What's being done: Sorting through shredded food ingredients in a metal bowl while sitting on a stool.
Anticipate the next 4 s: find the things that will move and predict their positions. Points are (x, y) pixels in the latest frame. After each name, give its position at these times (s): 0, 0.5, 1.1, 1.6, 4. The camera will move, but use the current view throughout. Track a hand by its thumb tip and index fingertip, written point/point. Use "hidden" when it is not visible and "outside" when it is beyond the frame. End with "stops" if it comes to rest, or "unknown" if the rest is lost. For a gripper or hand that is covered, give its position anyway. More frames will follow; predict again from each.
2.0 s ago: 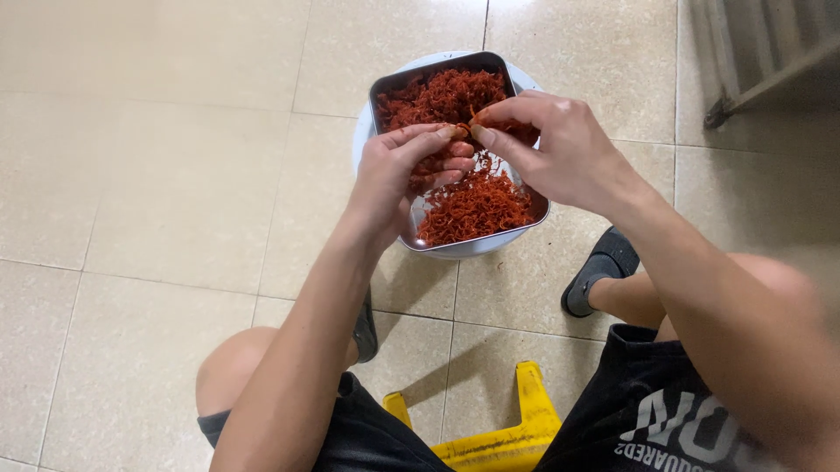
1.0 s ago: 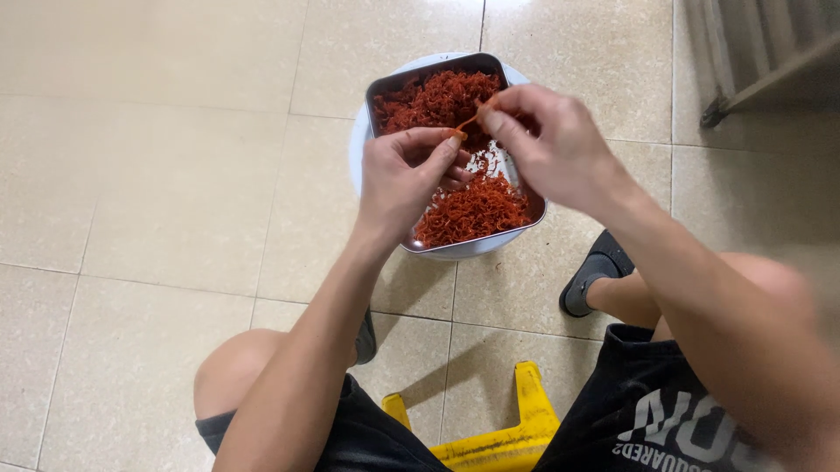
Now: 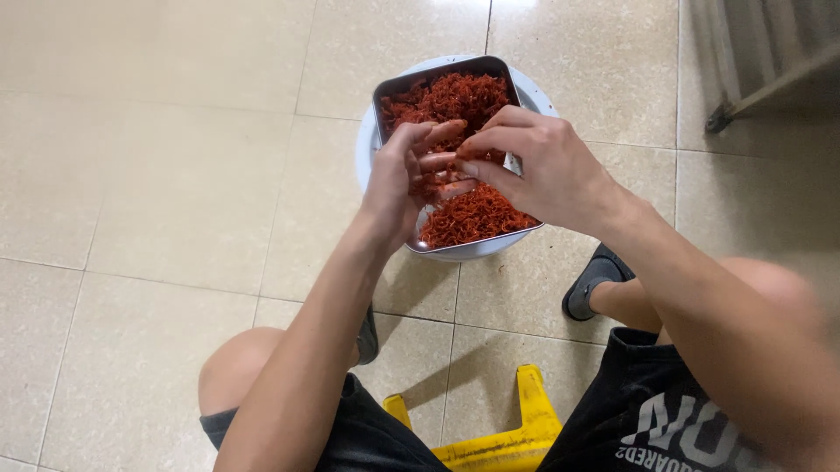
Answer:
clump of red shredded food: (451, 167) (467, 136) (466, 129) (448, 145) hidden
left hand: (427, 129)/(461, 128) (453, 143)/(464, 137) (454, 139)/(465, 136) (441, 153)/(457, 153) (531, 115)/(529, 117)
right hand: (473, 165)/(470, 152) (481, 139)/(479, 131) (480, 128)/(477, 124) (457, 143)/(461, 142) (485, 71)/(481, 56)

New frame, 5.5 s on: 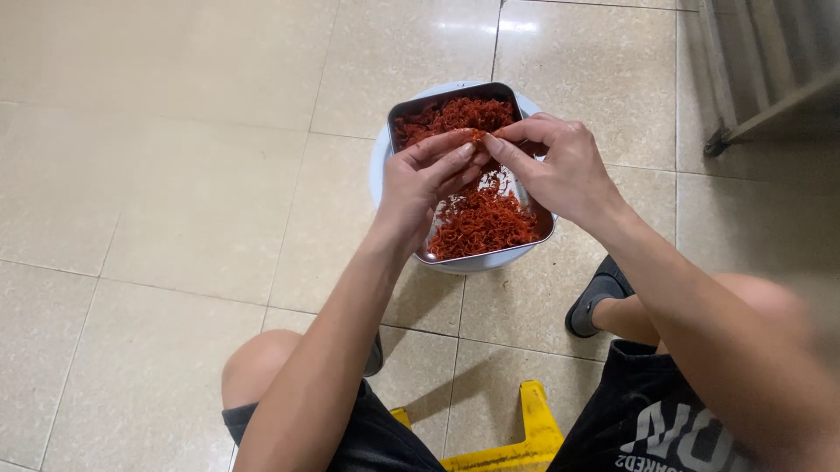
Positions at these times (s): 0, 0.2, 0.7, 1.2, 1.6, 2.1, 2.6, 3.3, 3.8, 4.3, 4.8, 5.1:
clump of red shredded food: (478, 138) (481, 141) (491, 158) (488, 157) (479, 153) (472, 149) (481, 151) (474, 147) stops
left hand: (466, 150)/(471, 134) (466, 151)/(471, 135) (479, 166)/(490, 160) (475, 164)/(483, 162) (472, 159)/(478, 156) (464, 157)/(471, 154) (473, 160)/(479, 161) (462, 152)/(468, 151) (515, 147)/(517, 141) (534, 149)/(538, 147) (461, 142)/(471, 143) (468, 150)/(478, 146)
right hand: (494, 144)/(493, 140) (500, 134)/(498, 127) (492, 146)/(495, 140) (492, 141)/(495, 146) (491, 141)/(492, 152) (530, 108)/(521, 111) (489, 145)/(490, 150) (519, 125)/(511, 126) unknown

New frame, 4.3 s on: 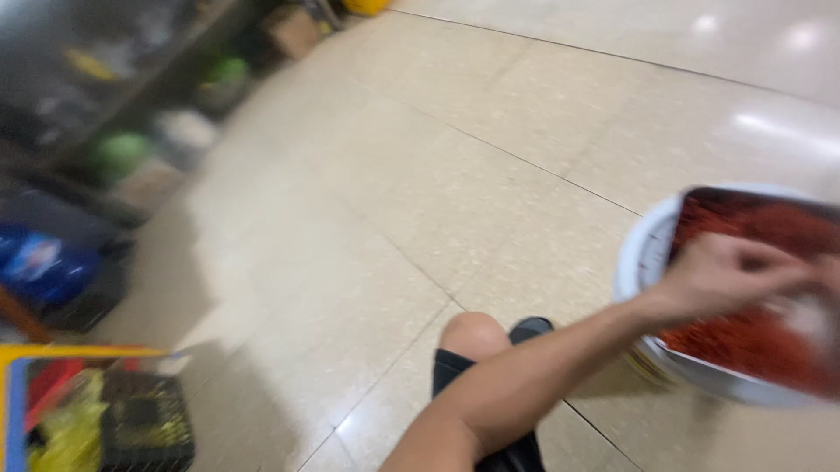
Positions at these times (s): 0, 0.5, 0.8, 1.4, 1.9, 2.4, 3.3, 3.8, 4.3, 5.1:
left hand: (791, 279)/(792, 279) (710, 239)/(717, 244) (717, 249)/(728, 250) (716, 261)/(716, 256) (709, 245)/(711, 246) (724, 257)/(726, 259) (720, 254)/(724, 257) (714, 244)/(716, 245) (724, 248)/(731, 249) (725, 257)/(725, 253)
right hand: (792, 243)/(781, 240) (762, 252)/(749, 240) (747, 246)/(738, 250) (723, 276)/(727, 272) (756, 269)/(751, 262) (742, 279)/(746, 271) (752, 251)/(747, 251) (825, 239)/(804, 234) (753, 253)/(740, 261) (748, 250)/(732, 253)

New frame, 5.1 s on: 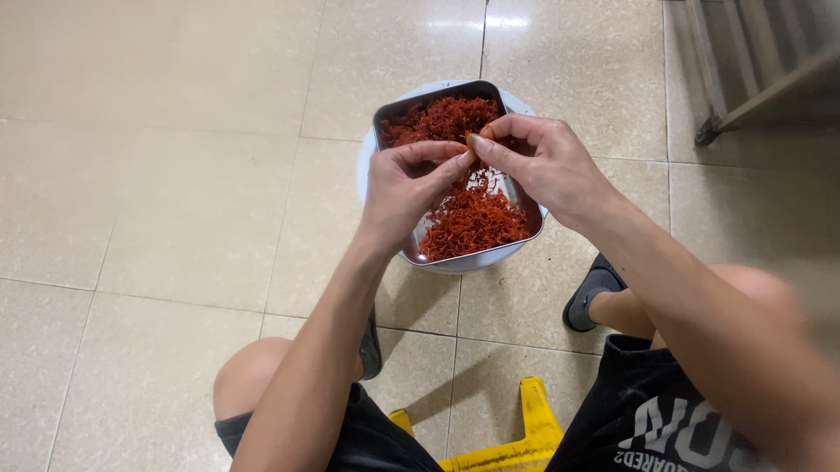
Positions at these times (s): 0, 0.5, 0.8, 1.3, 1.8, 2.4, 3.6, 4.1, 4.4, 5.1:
clump of red shredded food: (471, 149) (469, 146) (464, 150) (436, 173) (446, 175) (461, 145) (468, 154) stops
left hand: (464, 159)/(467, 153) (458, 157)/(457, 155) (456, 155)/(458, 154) (407, 117)/(456, 125) (418, 128)/(453, 117) (448, 154)/(453, 138) (453, 160)/(452, 139) (461, 164)/(457, 144) stops
right hand: (479, 144)/(473, 150) (494, 135)/(484, 141) (510, 117)/(497, 109) (479, 157)/(473, 146) (462, 178)/(458, 161) (479, 147)/(476, 134) (503, 136)/(491, 123) (485, 140)/(484, 140) (509, 113)/(509, 115) (495, 145)/(490, 141)

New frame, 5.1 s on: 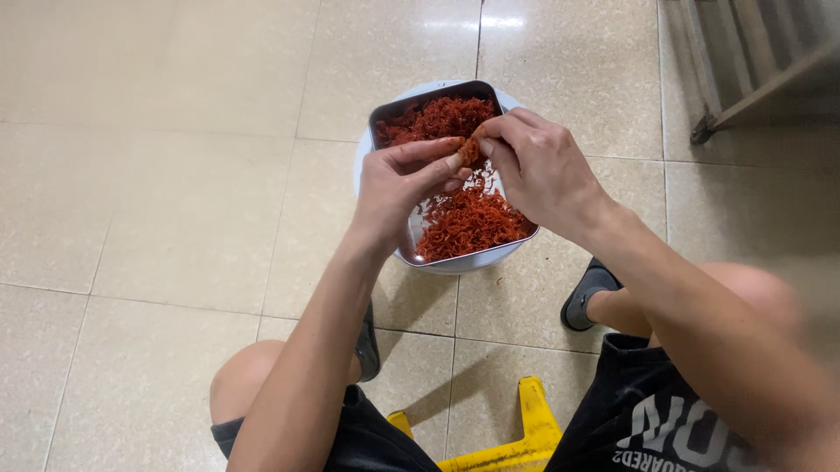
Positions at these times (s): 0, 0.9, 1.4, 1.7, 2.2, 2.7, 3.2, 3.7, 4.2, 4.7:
clump of red shredded food: (470, 151) hidden hidden hidden (462, 146) (467, 155) (457, 147) (454, 144) (456, 146) (462, 152)
left hand: (454, 161)/(456, 143) (472, 144)/(474, 124) (506, 126)/(500, 128) (505, 124)/(501, 128) (449, 156)/(455, 133) (458, 161)/(462, 146) (443, 153)/(448, 135) (442, 151)/(446, 137) (445, 151)/(453, 141) (449, 157)/(454, 145)

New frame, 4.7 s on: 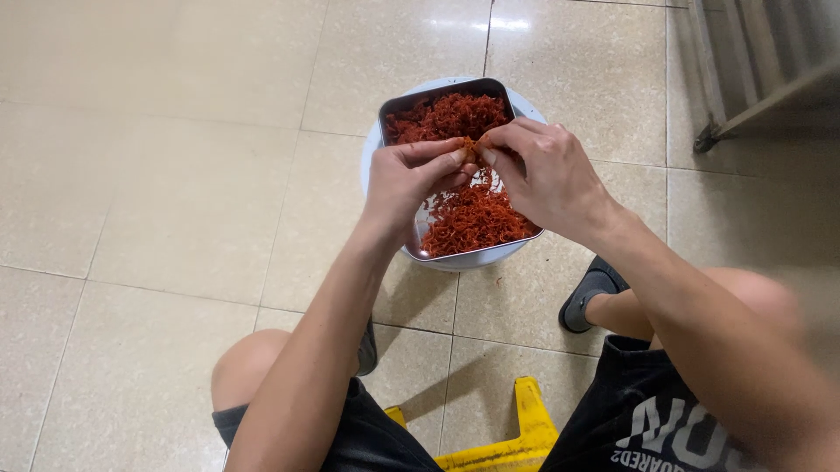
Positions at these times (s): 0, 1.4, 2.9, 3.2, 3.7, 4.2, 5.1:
clump of red shredded food: (470, 149) (472, 144) (469, 140) (472, 145) (464, 147) (468, 151) (466, 178)
left hand: (457, 154)/(462, 143) (462, 156)/(470, 148) (453, 147)/(468, 142) (461, 153)/(472, 151) (456, 151)/(470, 153) (457, 158)/(468, 155) (453, 180)/(451, 189)
right hand: (491, 153)/(488, 147) (491, 148)/(485, 138) (485, 155)/(484, 144) (491, 148)/(486, 142) (483, 159)/(479, 148) (499, 141)/(494, 138) (496, 191)/(484, 179)

